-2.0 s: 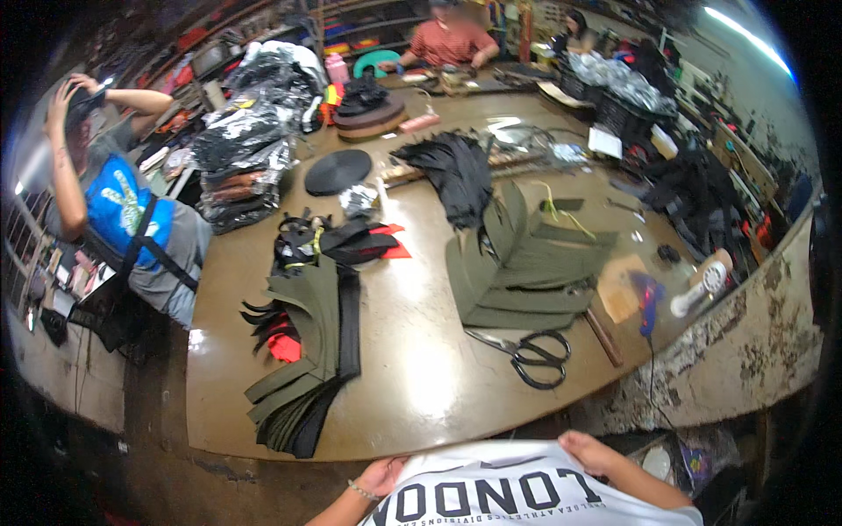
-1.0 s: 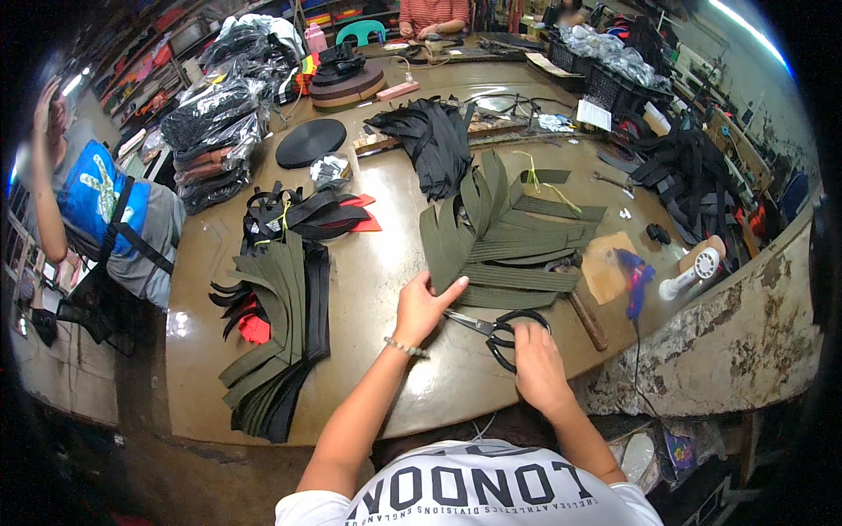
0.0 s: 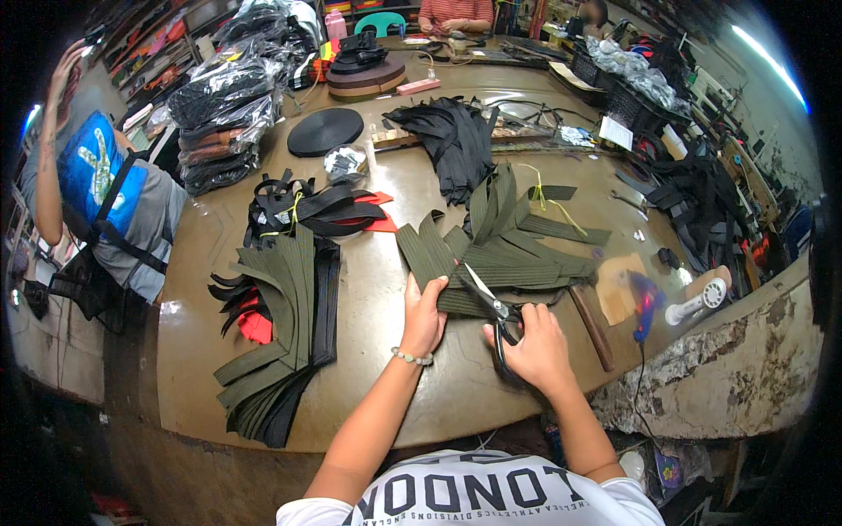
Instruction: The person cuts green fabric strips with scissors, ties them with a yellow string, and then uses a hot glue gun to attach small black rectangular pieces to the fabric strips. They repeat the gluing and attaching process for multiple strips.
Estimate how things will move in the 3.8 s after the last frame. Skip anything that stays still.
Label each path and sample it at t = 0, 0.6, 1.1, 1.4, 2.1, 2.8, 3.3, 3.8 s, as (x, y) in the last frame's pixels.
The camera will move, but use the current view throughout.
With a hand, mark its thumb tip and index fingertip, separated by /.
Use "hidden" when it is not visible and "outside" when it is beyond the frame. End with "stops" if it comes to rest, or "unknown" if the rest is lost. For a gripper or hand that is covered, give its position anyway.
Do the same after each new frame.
black-handled scissors: (500, 312) (488, 316) (479, 324) (477, 331) (464, 325) (451, 307) (455, 316) (458, 325)
bunch of green fabric strips: (447, 283) (445, 286) (441, 276) (443, 278) (455, 282) (445, 275) (445, 281) (113, 304)
left hand: (442, 278)/(438, 262) (434, 280)/(435, 270) (416, 265)/(433, 250) (410, 265)/(440, 246) (415, 267)/(449, 245) (442, 269)/(453, 249) (446, 276)/(450, 255) (208, 353)/(200, 344)
right hand: (487, 333)/(523, 327) (475, 333)/(511, 328) (466, 344)/(503, 328) (466, 353)/(502, 343) (452, 351)/(488, 338) (452, 333)/(476, 316) (452, 336)/(477, 330) (464, 343)/(474, 327)

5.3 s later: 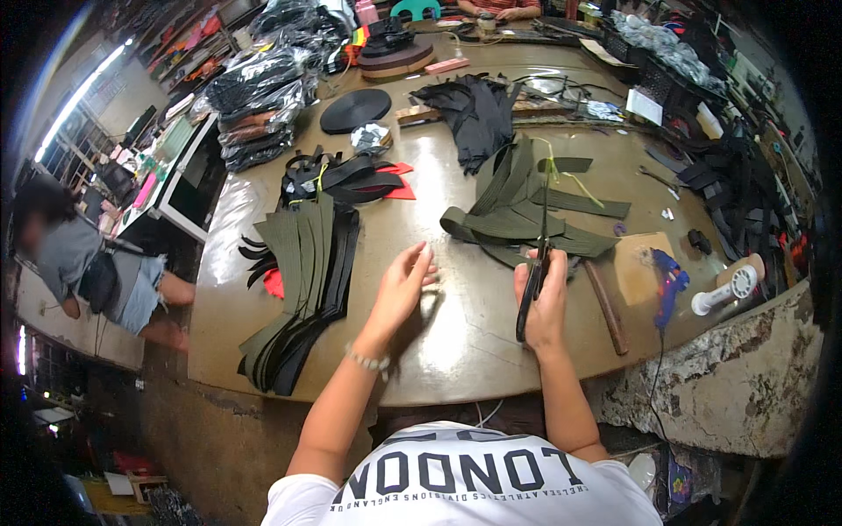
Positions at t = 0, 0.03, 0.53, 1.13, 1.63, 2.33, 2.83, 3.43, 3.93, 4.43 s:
black-handled scissors: (539, 263) (542, 260) (534, 269) (501, 285) (493, 289) (473, 289) (499, 309) (526, 317) (538, 313) (512, 303)
bunch of green fabric strips: (500, 226) (500, 226) (493, 224) (473, 238) (456, 238) (453, 246) (208, 265) (297, 287) stops
bunch of green fabric strips: hidden hidden hidden hidden hidden hidden (482, 236) (482, 236) (500, 223) (473, 247)
left hand: (419, 252)/(420, 252) (429, 239)/(434, 244) (470, 235)/(471, 223) (451, 234)/(457, 224) (414, 227)/(448, 214) (432, 232)/(465, 220) (272, 244)/(277, 237) (379, 253)/(354, 244) (487, 211)/(481, 208) (456, 246)/(459, 229)
right hand: (503, 274)/(531, 262) (510, 270)/(538, 262) (514, 290)/(547, 286) (488, 304)/(524, 299) (479, 312)/(515, 295) (461, 307)/(496, 300) (497, 323)/(519, 317) (500, 332)/(531, 316) (517, 324)/(542, 314) (497, 325)/(535, 315)

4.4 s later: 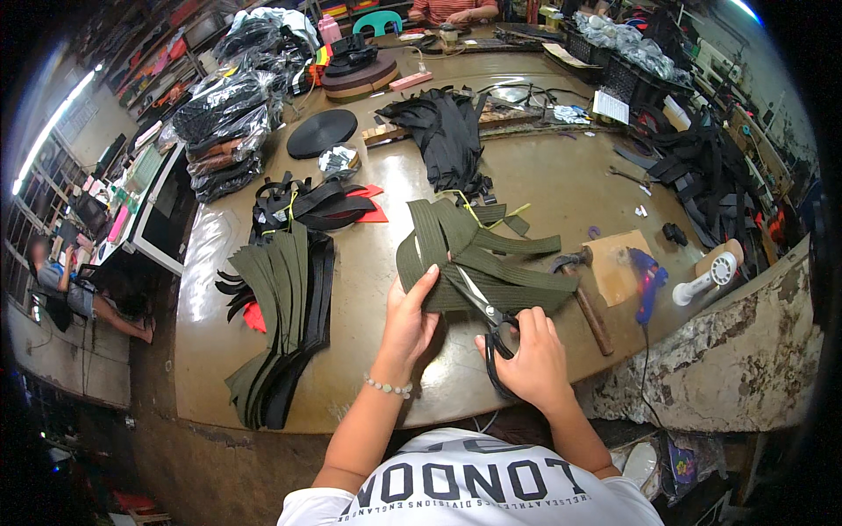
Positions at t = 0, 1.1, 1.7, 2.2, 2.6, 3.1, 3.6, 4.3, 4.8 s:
black-handled scissors: (493, 318) (474, 331) (463, 328) (461, 332) (466, 352) (485, 340) (516, 331) (467, 321) (522, 323)
bunch of green fabric strips: (450, 270) (434, 275) (449, 288) (439, 292) (431, 304) (197, 290) (277, 322) stops
small bunch of green fabric strips: hidden (495, 258) (495, 258) (495, 258) (495, 258) (495, 258) (467, 266) (437, 278) (340, 297)
yellow string: (482, 220) (482, 220) (482, 220) (482, 220) (482, 220) (482, 220) (482, 220) (445, 249) (325, 221)
left hand: (433, 268)/(435, 250) (398, 275)/(426, 251) (420, 288)/(440, 263) (393, 297)/(435, 264) (453, 302)/(428, 257) (251, 315)/(227, 322) (456, 271)/(438, 266) (404, 275)/(436, 258) (320, 270)/(345, 254)
right hand: (481, 342)/(518, 328) (460, 360)/(500, 336) (458, 353)/(491, 337) (454, 357)/(483, 337) (457, 361)/(481, 338) (488, 361)/(507, 339) (497, 349)/(525, 331) (461, 345)/(489, 329) (524, 349)/(539, 324)

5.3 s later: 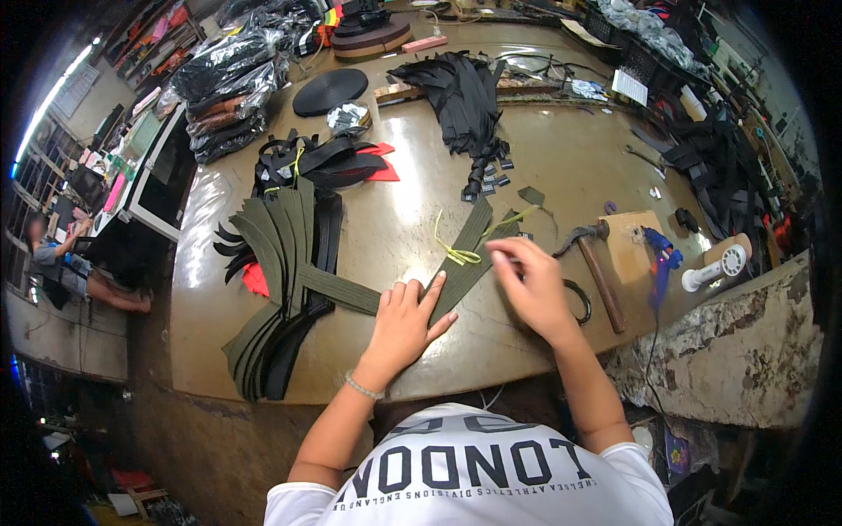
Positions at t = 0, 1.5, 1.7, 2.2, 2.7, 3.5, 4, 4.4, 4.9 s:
thick stack of green and black strips: (286, 295) (286, 295) (286, 295) (286, 295) (291, 284) (310, 304) (337, 290) (412, 280) (383, 253)
small bunch of green fabric strips: (428, 300) (433, 295) (433, 293) (181, 241) (273, 286) hidden hidden hidden hidden
yellow string: (458, 251) (445, 235) (476, 227) (569, 167) (479, 208) (413, 271) (436, 281) (540, 313) (409, 267)
left hand: (450, 319)/(441, 276) (447, 322)/(443, 283) (443, 322)/(442, 283) (229, 264)/(237, 275) (314, 321)/(269, 305) (255, 303)/(249, 252) (323, 298)/(372, 265) (386, 302)/(383, 252) (376, 285)/(347, 251)
right hand: (497, 257)/(494, 249) (451, 249)/(457, 245) (504, 210)/(499, 217) (591, 172)/(583, 173) (489, 211)/(491, 216) (390, 338)/(389, 313) (435, 350)/(433, 339) (582, 303)/(579, 267) (416, 286)/(426, 240)

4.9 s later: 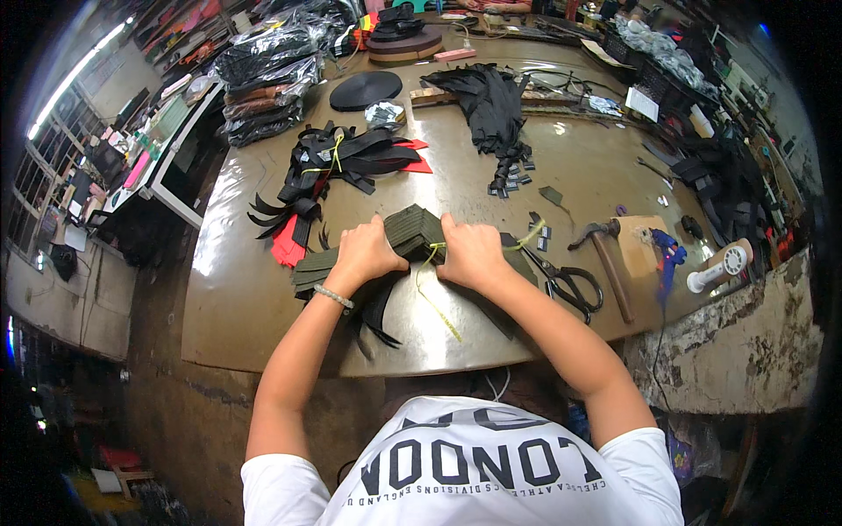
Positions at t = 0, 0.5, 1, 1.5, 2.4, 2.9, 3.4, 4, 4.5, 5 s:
thick stack of green and black strips: (413, 237) (405, 245) (394, 251) (397, 238) (614, 156) stops
yellow string: (435, 252) (417, 255) (412, 268) (401, 277) (632, 189) (526, 292) (365, 407) (424, 377) (305, 392) (286, 399)
wooden drawer: hidden hidden hidden hidden hidden hidden hidden (312, 380) (301, 392) (301, 397)
left hand: (402, 268)/(377, 234) (390, 272)/(368, 233) (375, 277)/(374, 261) (370, 281)/(386, 248) (593, 142)/(590, 116) (498, 203)/(489, 162) (290, 390)/(296, 390) (313, 391)/(313, 399) (216, 382)/(216, 375) (225, 391)/(229, 384)
right hand: (441, 271)/(453, 228) (437, 281)/(433, 229) (435, 277)/(432, 233) (432, 289)/(427, 221) (620, 168)/(636, 162) (523, 153)/(527, 145) (446, 401)/(441, 406) (461, 383)/(461, 377) (389, 400)/(379, 397) (395, 405)/(380, 402)

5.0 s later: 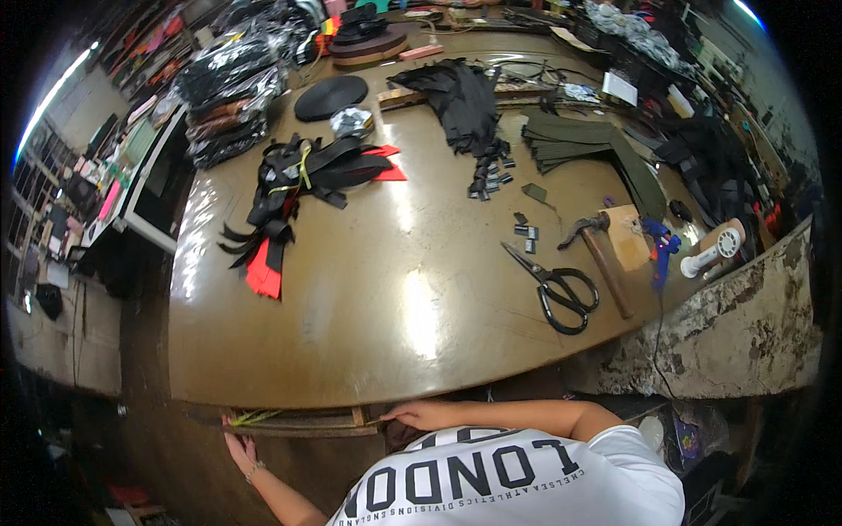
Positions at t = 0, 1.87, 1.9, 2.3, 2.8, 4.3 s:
left hand: (221, 423)/(224, 414) (383, 391)/(376, 389) (381, 393)/(374, 390) (361, 406)/(355, 401) (384, 409)/(376, 403) (396, 401)/(380, 389)
right hand: (393, 424)/(377, 422) (673, 164)/(674, 164) (675, 174)/(670, 178) (553, 460)/(556, 468) (555, 520)/outside (704, 253)/(707, 254)

